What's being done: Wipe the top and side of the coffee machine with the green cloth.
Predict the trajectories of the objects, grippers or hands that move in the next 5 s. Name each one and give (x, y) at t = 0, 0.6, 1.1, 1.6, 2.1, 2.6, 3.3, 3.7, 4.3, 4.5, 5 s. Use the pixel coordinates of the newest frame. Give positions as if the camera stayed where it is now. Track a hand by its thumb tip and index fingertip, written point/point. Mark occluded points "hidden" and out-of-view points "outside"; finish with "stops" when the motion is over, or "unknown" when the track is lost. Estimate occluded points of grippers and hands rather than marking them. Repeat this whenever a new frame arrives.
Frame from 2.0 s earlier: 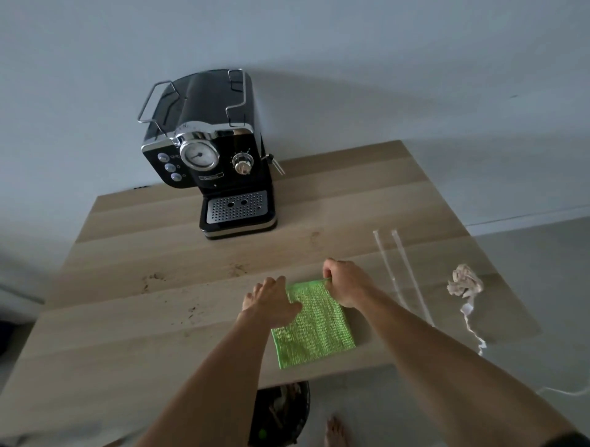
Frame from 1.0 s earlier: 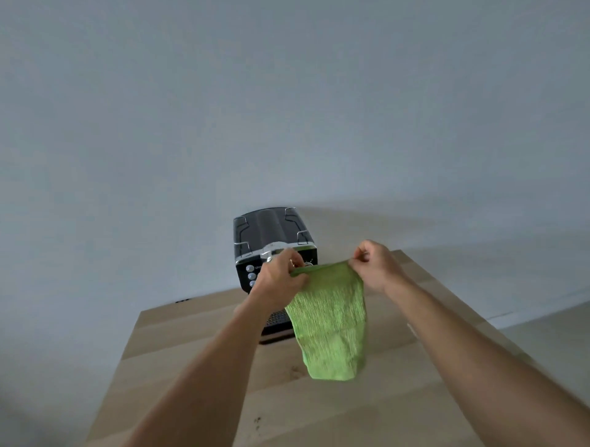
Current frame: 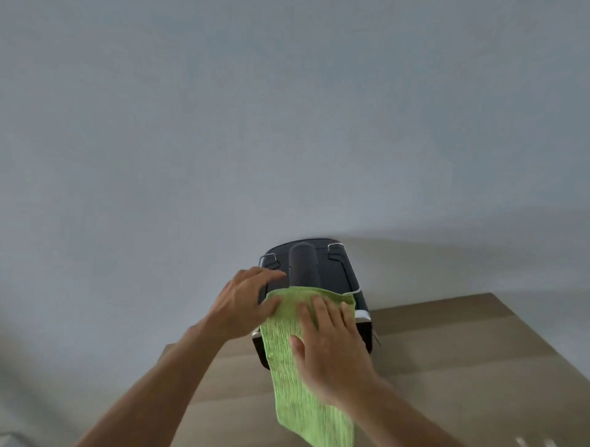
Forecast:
green cloth: (297, 364) (289, 333) (295, 322) (296, 315) (305, 325) (297, 336) (310, 299) (312, 285) (317, 274) (317, 273) (320, 279)
left hand: (282, 295)/(285, 272) (265, 303)/(259, 254) (269, 309)/(269, 259) (265, 308)/(265, 250) (267, 311)/(267, 254) stops
right hand: (296, 338)/(306, 317) (268, 289)/(259, 273) (258, 292)/(251, 278) (294, 267)/(309, 252) (287, 287)/(280, 271) (305, 292)/(320, 278) (288, 261)/(279, 260) (288, 252)/(272, 258) (295, 248)/(274, 257) (295, 251)/(275, 260) (293, 245)/(289, 242)

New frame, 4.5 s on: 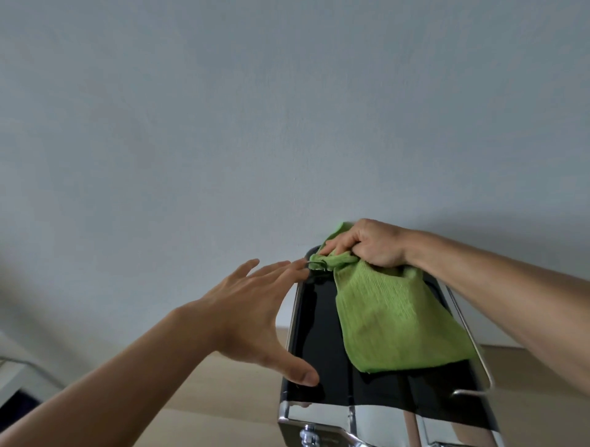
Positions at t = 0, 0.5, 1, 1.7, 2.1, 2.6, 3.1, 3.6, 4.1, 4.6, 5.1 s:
green cloth: (392, 309) (393, 318) (395, 321) (399, 326) (387, 318) (398, 315) (399, 330) (382, 383) (379, 373) (387, 338) (379, 367)
right hand: (354, 257)/(322, 266) (354, 250)/(345, 240) (377, 255)/(387, 247) (412, 258)/(413, 259) (393, 252)/(400, 250) (384, 250)/(387, 249) (391, 263)/(385, 246) (326, 317)/(313, 280) (327, 308)/(312, 276) (364, 272)/(341, 267) (333, 299)/(300, 286)

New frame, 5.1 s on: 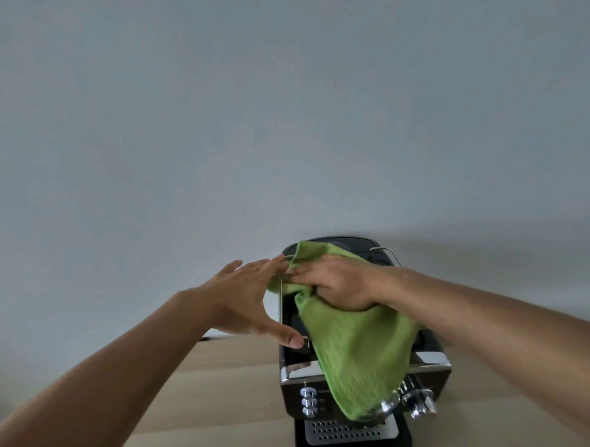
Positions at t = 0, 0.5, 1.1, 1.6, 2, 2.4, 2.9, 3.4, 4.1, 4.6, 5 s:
green cloth: (355, 332) (362, 353) (376, 359) (356, 381) (343, 384) (350, 369) (353, 381) (392, 406) (382, 411) (421, 402) (386, 380)
right hand: (311, 283)/(281, 278) (302, 316)/(267, 328) (321, 318)/(275, 324) (348, 367)/(321, 353) (288, 408)/(272, 382) (314, 402)/(289, 379) (325, 330)/(319, 288) (412, 375)/(398, 350) (350, 342)/(349, 303) (401, 292)/(391, 302) (368, 293)/(379, 273)

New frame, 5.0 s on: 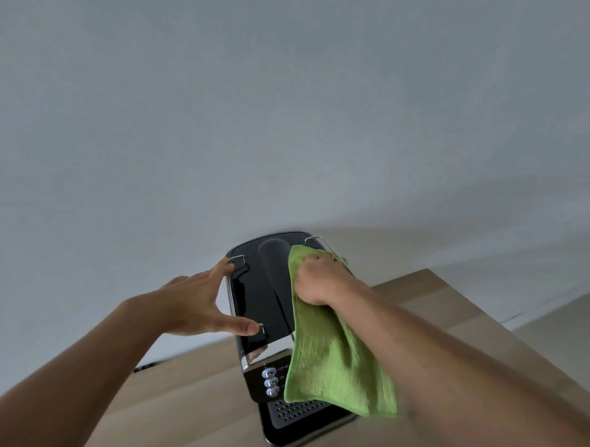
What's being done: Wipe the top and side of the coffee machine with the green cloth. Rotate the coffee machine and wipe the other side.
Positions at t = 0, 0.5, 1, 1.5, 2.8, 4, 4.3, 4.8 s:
green cloth: (332, 346) (319, 331) (323, 295) (341, 331) outside (405, 426) stops
left hand: (256, 330)/(234, 259) (255, 331)/(234, 258) (259, 329)/(234, 258) (273, 327)/(238, 261) (274, 324)/(239, 264) (340, 277)/(285, 250) (363, 277)/(308, 248) (349, 301)/(293, 260)
right hand: (308, 276)/(314, 258) (294, 258)/(285, 254) (308, 230)/(309, 228) (342, 283)/(320, 264) outside (355, 252)/(350, 265) (333, 238)/(322, 254) (324, 244)/(316, 259)

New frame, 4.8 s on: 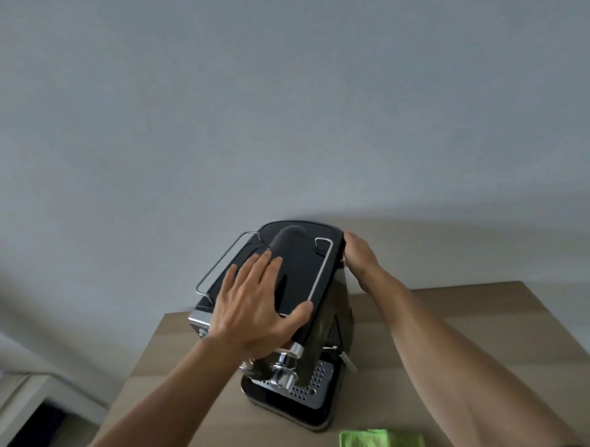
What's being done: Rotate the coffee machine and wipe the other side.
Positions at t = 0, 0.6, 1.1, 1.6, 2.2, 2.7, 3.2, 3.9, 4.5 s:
green cloth: (380, 440) (380, 440) (380, 440) (380, 440) (380, 440) (380, 440) outside (348, 356) (373, 320)
black and chrome coffee machine: (284, 318) (279, 315) (289, 319) (284, 314) (293, 313) (280, 302) stops
left hand: (310, 302)/(281, 249) (304, 286)/(261, 252) (301, 299)/(268, 253) (313, 303)/(274, 246) (272, 323)/(275, 253) (330, 303)/(323, 251) (330, 300)/(324, 253) (331, 298)/(326, 250) (327, 303)/(326, 247)
right hand: (343, 234)/(332, 249) (333, 232)/(332, 239) (357, 250)/(345, 264) (321, 231)/(306, 235) (339, 256)/(338, 248) (370, 392)/(381, 373) (394, 435)/(391, 422) (351, 278)/(348, 265) (346, 260)/(339, 256)

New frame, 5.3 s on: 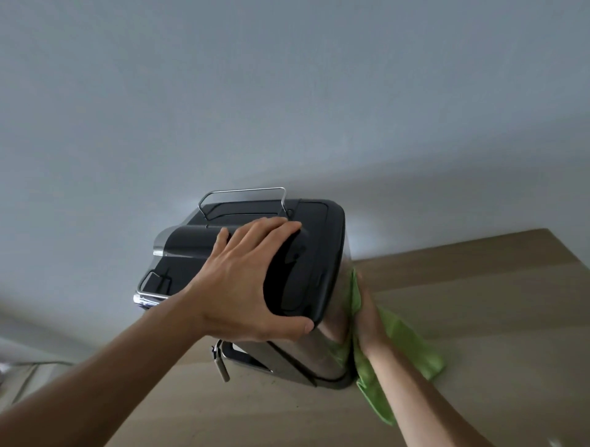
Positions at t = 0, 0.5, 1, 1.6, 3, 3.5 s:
green cloth: (373, 335) (376, 348) (355, 338) (363, 356) (362, 350) (339, 347)
left hand: (313, 326)/(303, 221) (323, 306)/(306, 209) (327, 296)/(308, 205) (330, 292)/(309, 202) (305, 285)/(303, 195) (313, 280)/(304, 193)

